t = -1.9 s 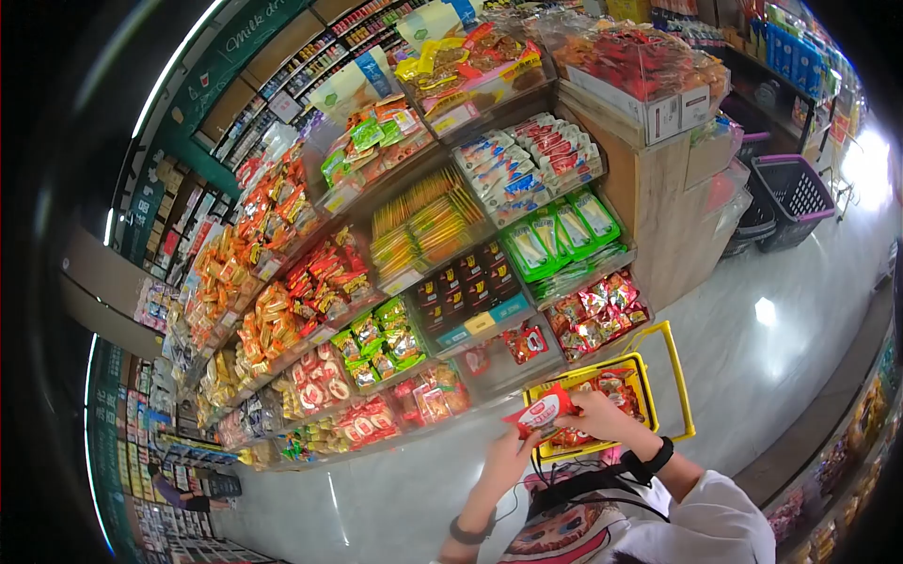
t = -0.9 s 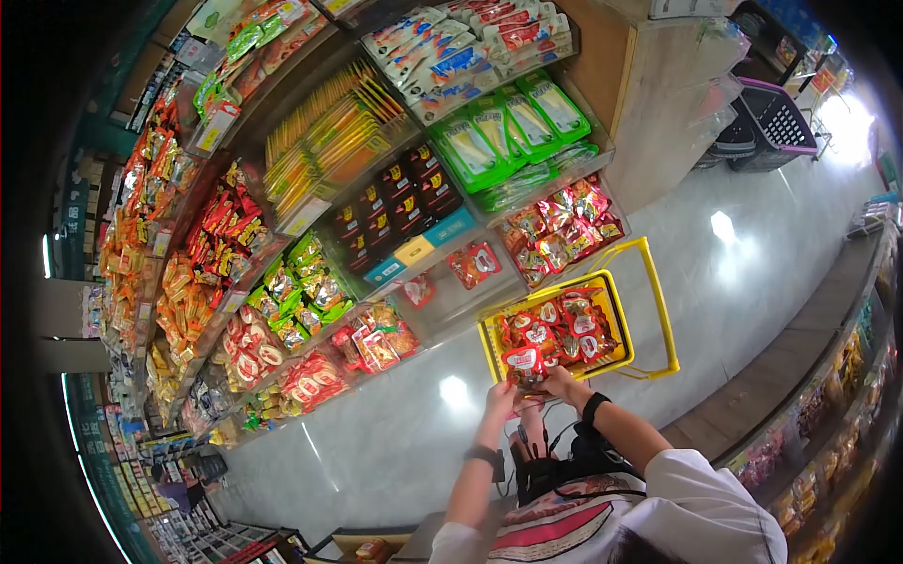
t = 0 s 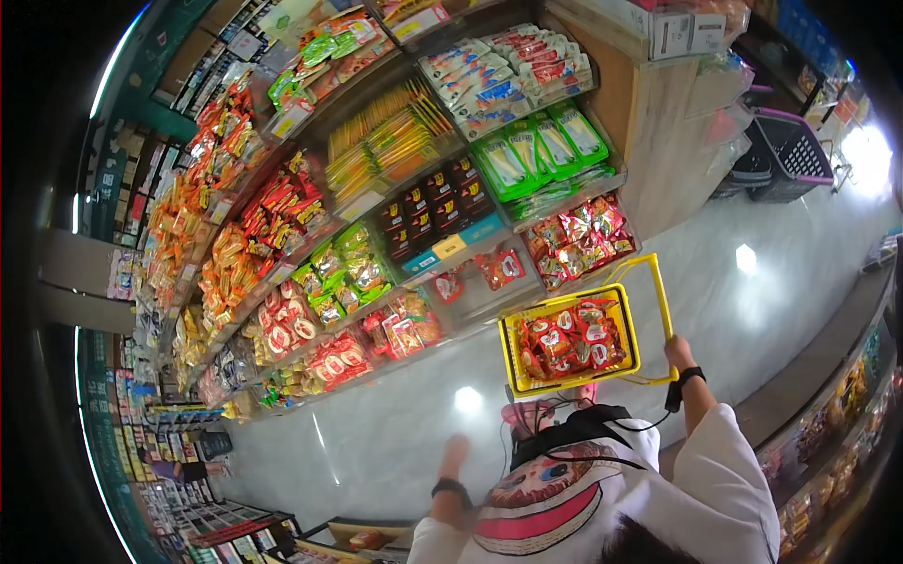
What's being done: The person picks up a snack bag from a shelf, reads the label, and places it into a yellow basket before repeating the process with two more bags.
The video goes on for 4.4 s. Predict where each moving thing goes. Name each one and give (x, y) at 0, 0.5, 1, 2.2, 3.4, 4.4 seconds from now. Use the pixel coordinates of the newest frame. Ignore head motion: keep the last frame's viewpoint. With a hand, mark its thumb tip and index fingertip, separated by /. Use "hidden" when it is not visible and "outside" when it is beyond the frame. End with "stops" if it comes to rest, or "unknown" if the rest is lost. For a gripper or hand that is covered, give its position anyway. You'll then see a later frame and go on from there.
red snack bag with white label: (499, 268) (499, 268) (499, 268) hidden (550, 299) (328, 459)
left hand: (468, 441)/(467, 442) (503, 466)/(502, 463) (471, 404)/(471, 402) (472, 303)/(474, 301) (531, 361)/(532, 341) (355, 479)/(323, 442)
right hand: (663, 346)/(665, 347) (650, 421)/(655, 421) (613, 354)/(614, 352) (512, 288)/(516, 284) (571, 306)/(564, 296) (340, 472)/(342, 453)

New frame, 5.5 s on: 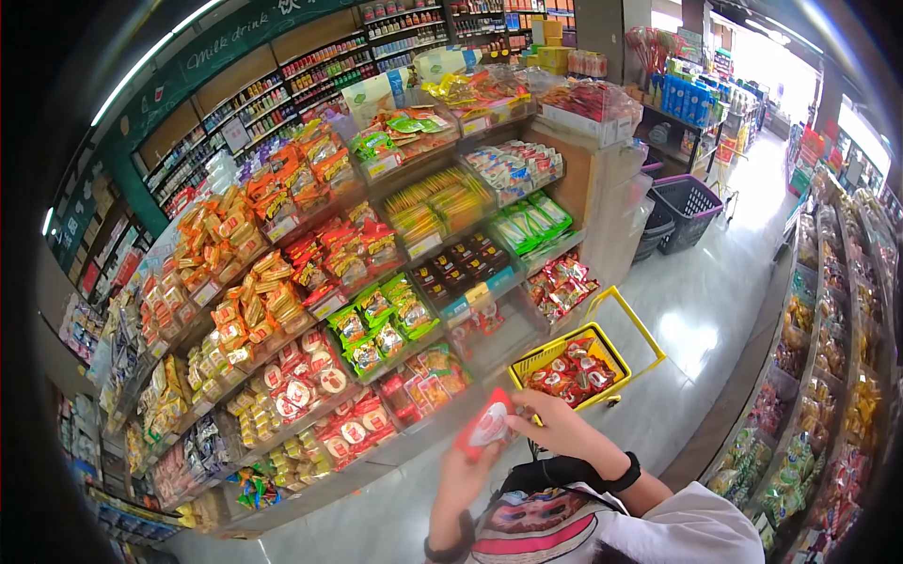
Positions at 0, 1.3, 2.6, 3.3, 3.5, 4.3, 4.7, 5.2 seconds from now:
red snack bag with white label: (487, 427) (516, 420) (619, 319) (634, 301) (630, 303) (604, 300) (592, 299) (607, 296)
left hand: (495, 446)/(489, 428) (505, 435)/(508, 439) (610, 320)/(601, 319) (627, 298)/(617, 300) (622, 301)/(613, 303) (607, 324)/(597, 321) (602, 320)/(591, 317) (617, 322)/(601, 312)
right hand: (509, 424)/(510, 404) (539, 432)/(540, 415) (624, 304)/(623, 303) (641, 296)/(633, 289) (637, 298)/(631, 292) (616, 287)/(614, 288) (617, 303)/(612, 302) (633, 302)/(628, 299)

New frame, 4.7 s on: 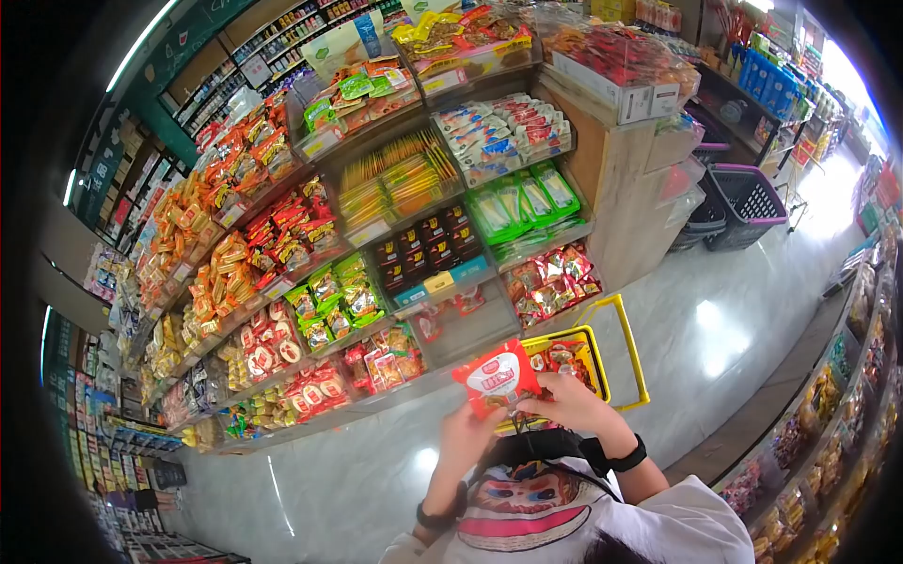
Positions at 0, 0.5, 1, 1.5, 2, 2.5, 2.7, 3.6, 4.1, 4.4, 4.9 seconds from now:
red snack bag with white label: (498, 381) (516, 387) (545, 392) (595, 365) (564, 367) (571, 328) (564, 342) hidden hidden hidden hidden
left hand: (503, 412)/(496, 399) (519, 422)/(507, 400) (543, 420)/(533, 403) (585, 415)/(570, 373) (558, 378)/(554, 361) (559, 328)/(563, 333) (549, 342)/(548, 343) (443, 447)/(440, 450) (461, 536)/(461, 535) (461, 533)/(462, 531) (457, 528)/(455, 529)
right hand: (521, 405)/(523, 394) (543, 414)/(544, 402) (572, 412)/(573, 397) (600, 408)/(609, 399) (586, 417)/(589, 405) (586, 347)/(585, 343) (581, 356)/(581, 358) (605, 408)/(608, 406) (632, 448)/(629, 452) (601, 457)/(602, 457) (593, 440)/(594, 436)

